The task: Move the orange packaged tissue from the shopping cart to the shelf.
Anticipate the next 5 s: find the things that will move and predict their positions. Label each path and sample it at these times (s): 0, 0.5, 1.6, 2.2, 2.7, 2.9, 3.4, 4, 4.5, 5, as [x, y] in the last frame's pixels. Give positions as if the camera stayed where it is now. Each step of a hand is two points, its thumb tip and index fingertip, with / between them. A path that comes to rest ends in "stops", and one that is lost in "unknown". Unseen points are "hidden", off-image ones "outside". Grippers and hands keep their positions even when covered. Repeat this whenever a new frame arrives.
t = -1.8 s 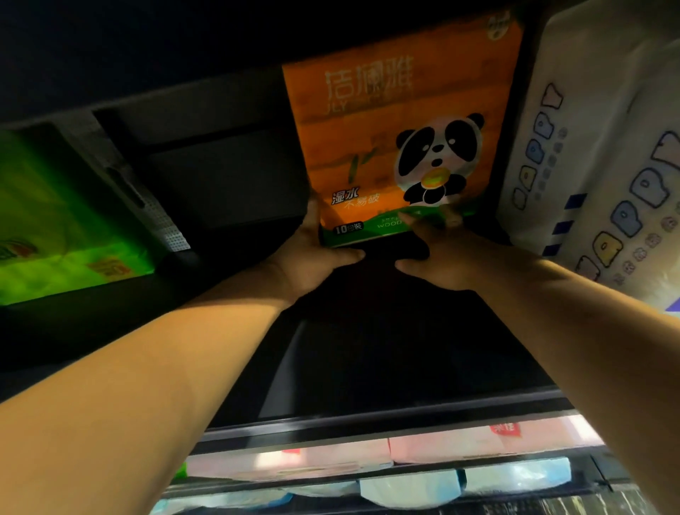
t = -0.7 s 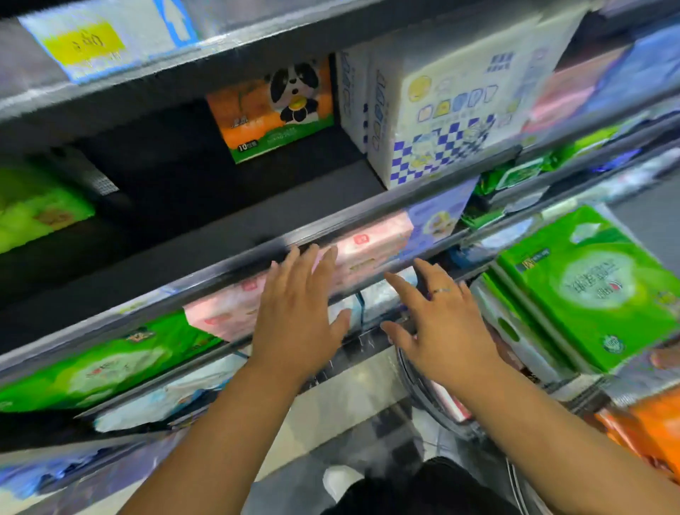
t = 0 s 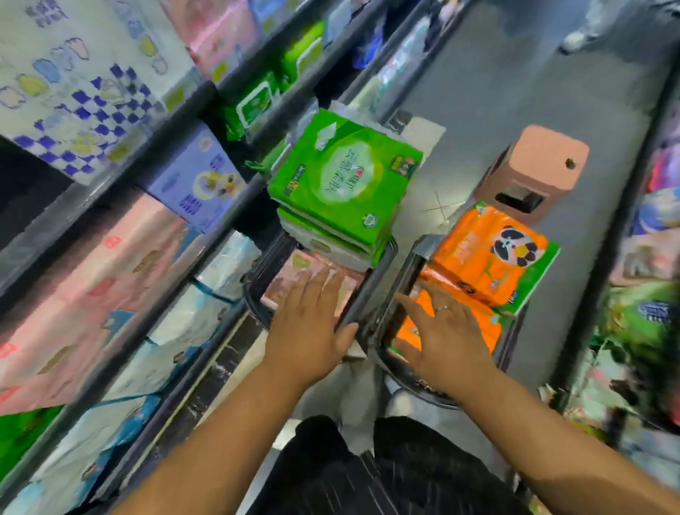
orange panda tissue pack: [457, 322] [457, 322] [452, 330] [436, 336] [250, 388] [115, 448] outside outside outside outside
left hand: [363, 322]/[344, 275] [457, 316]/[451, 275] [428, 331]/[415, 303] [402, 348]/[370, 312] [231, 415]/[167, 389] [105, 474]/[25, 458] outside outside outside outside
right hand: [399, 339]/[406, 293] [487, 337]/[502, 307] [451, 347]/[497, 347] [440, 357]/[477, 330] [299, 384]/[324, 318] [194, 417]/[212, 353] outside outside outside outside

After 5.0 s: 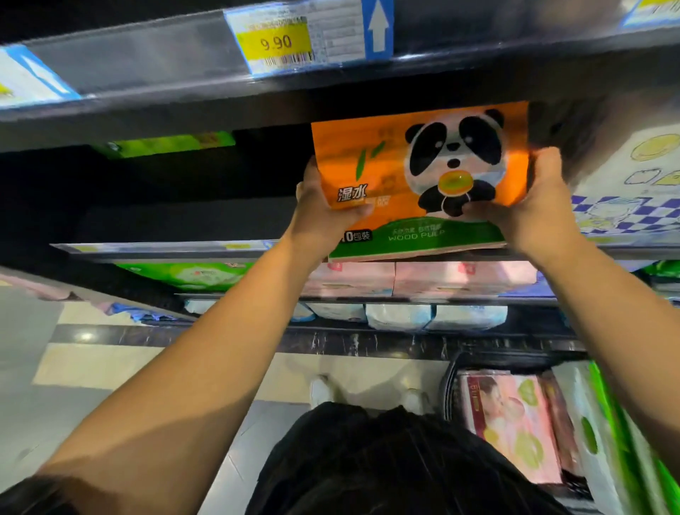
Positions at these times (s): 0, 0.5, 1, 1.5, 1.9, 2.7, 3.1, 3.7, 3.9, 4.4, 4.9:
orange panda tissue pack: [420, 175] [430, 165] [429, 150] [435, 134] [449, 115] [453, 114] [444, 125] [444, 125] [444, 125] hidden hidden
left hand: [375, 203]/[335, 156] [375, 191]/[340, 144] [378, 180]/[342, 138] [388, 184]/[344, 127] [395, 170]/[357, 115] [400, 173]/[376, 114] [391, 187]/[381, 139] [418, 332]/[439, 281] [448, 419]/[488, 365] outside outside
right hand: [464, 206]/[511, 160] [455, 206]/[497, 165] [438, 212]/[450, 192] [437, 204]/[444, 199] [454, 182]/[451, 162] [439, 169]/[442, 125] [443, 185]/[454, 141] [467, 353]/[503, 330] [493, 469]/[535, 450] outside outside

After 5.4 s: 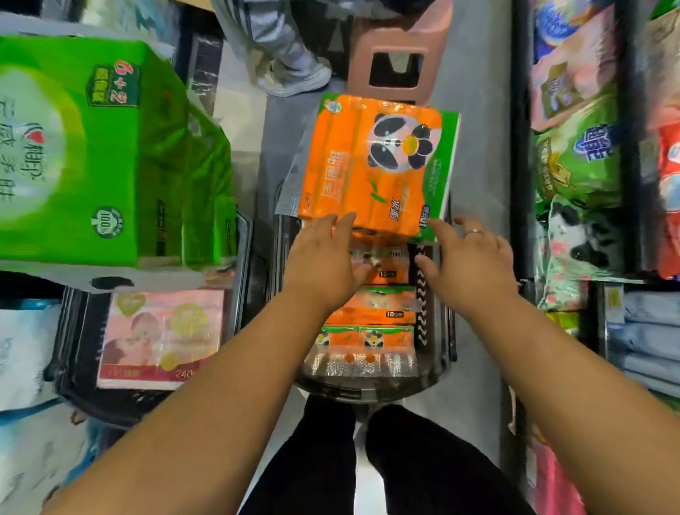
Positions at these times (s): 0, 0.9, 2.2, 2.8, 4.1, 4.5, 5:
orange panda tissue pack: [377, 165] [370, 172] [334, 327] outside hidden hidden hidden
left hand: [371, 260]/[348, 207] [386, 221]/[341, 215] [305, 368]/[260, 318] outside unknown
right hand: [419, 249]/[433, 209] [398, 178]/[416, 112] [367, 370]/[419, 341] outside unknown

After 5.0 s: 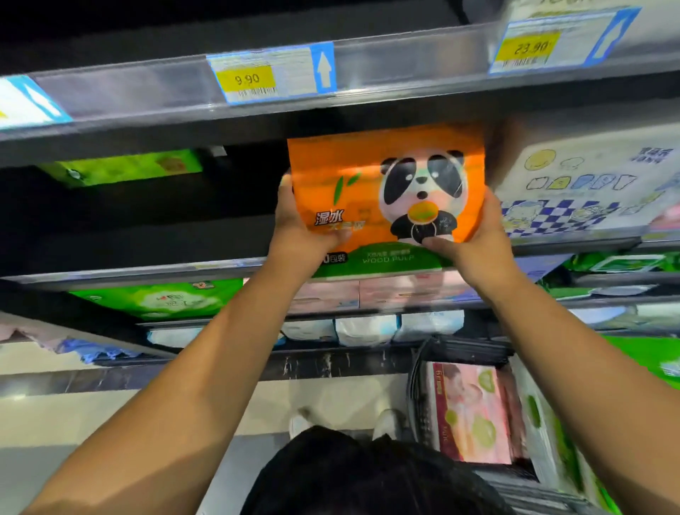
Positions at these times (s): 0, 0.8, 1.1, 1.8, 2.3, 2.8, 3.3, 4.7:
orange panda tissue pack: [388, 193] [388, 182] [389, 183] [409, 168] [410, 166] [393, 167] [393, 167] hidden
left hand: [350, 230]/[300, 170] [355, 211]/[306, 177] [350, 206]/[312, 186] [345, 171]/[328, 162] [354, 206]/[327, 188] [354, 254]/[343, 214] [395, 366]/[415, 317] outside
right hand: [425, 237]/[464, 185] [422, 227]/[459, 193] [411, 234]/[422, 219] [406, 230]/[419, 197] [404, 233]/[416, 192] [399, 265]/[423, 224] [442, 403]/[493, 377] outside

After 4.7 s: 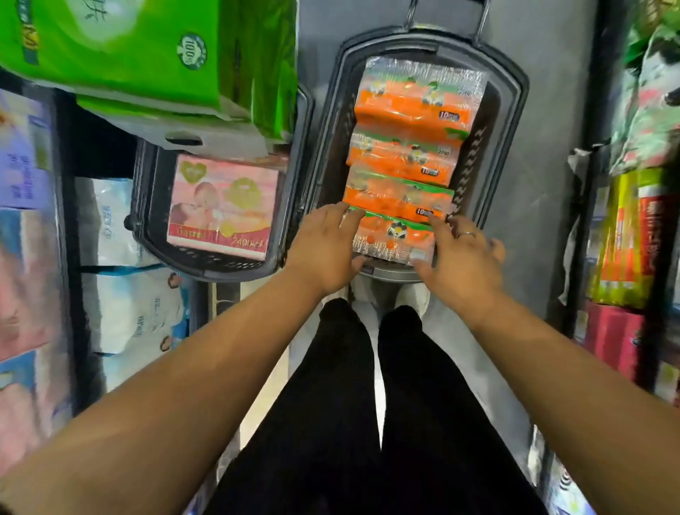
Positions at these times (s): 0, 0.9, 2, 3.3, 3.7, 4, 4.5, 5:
orange panda tissue pack: [393, 236] [385, 232] [386, 234] [388, 220] [400, 229] [379, 275] [341, 286] [164, 464]
left hand: [363, 256]/[356, 207] [356, 238]/[370, 202] [352, 235]/[367, 206] [337, 233]/[350, 169] [340, 217]/[348, 148] [301, 213]/[326, 154] [186, 194]/[177, 133] outside
right hand: [415, 254]/[434, 207] [398, 255]/[410, 216] [406, 257]/[413, 223] [423, 258]/[456, 197] [449, 257]/[508, 207] [454, 245]/[484, 203] [433, 170]/[467, 122] [63, 263]/[161, 165]

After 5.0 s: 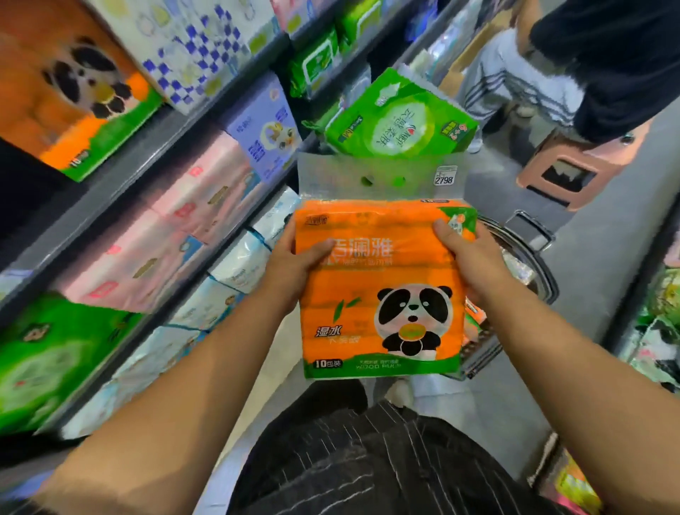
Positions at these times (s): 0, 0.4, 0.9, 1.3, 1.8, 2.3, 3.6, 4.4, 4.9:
orange panda tissue pack: [382, 285] [276, 270] [112, 258] outside outside outside outside outside outside
left hand: [335, 242]/[321, 219] [190, 234]/[179, 221] outside outside outside outside outside outside outside
right hand: [435, 219]/[442, 214] [303, 209]/[326, 179] [118, 200]/[142, 147] outside/[11, 142] outside outside outside outside outside

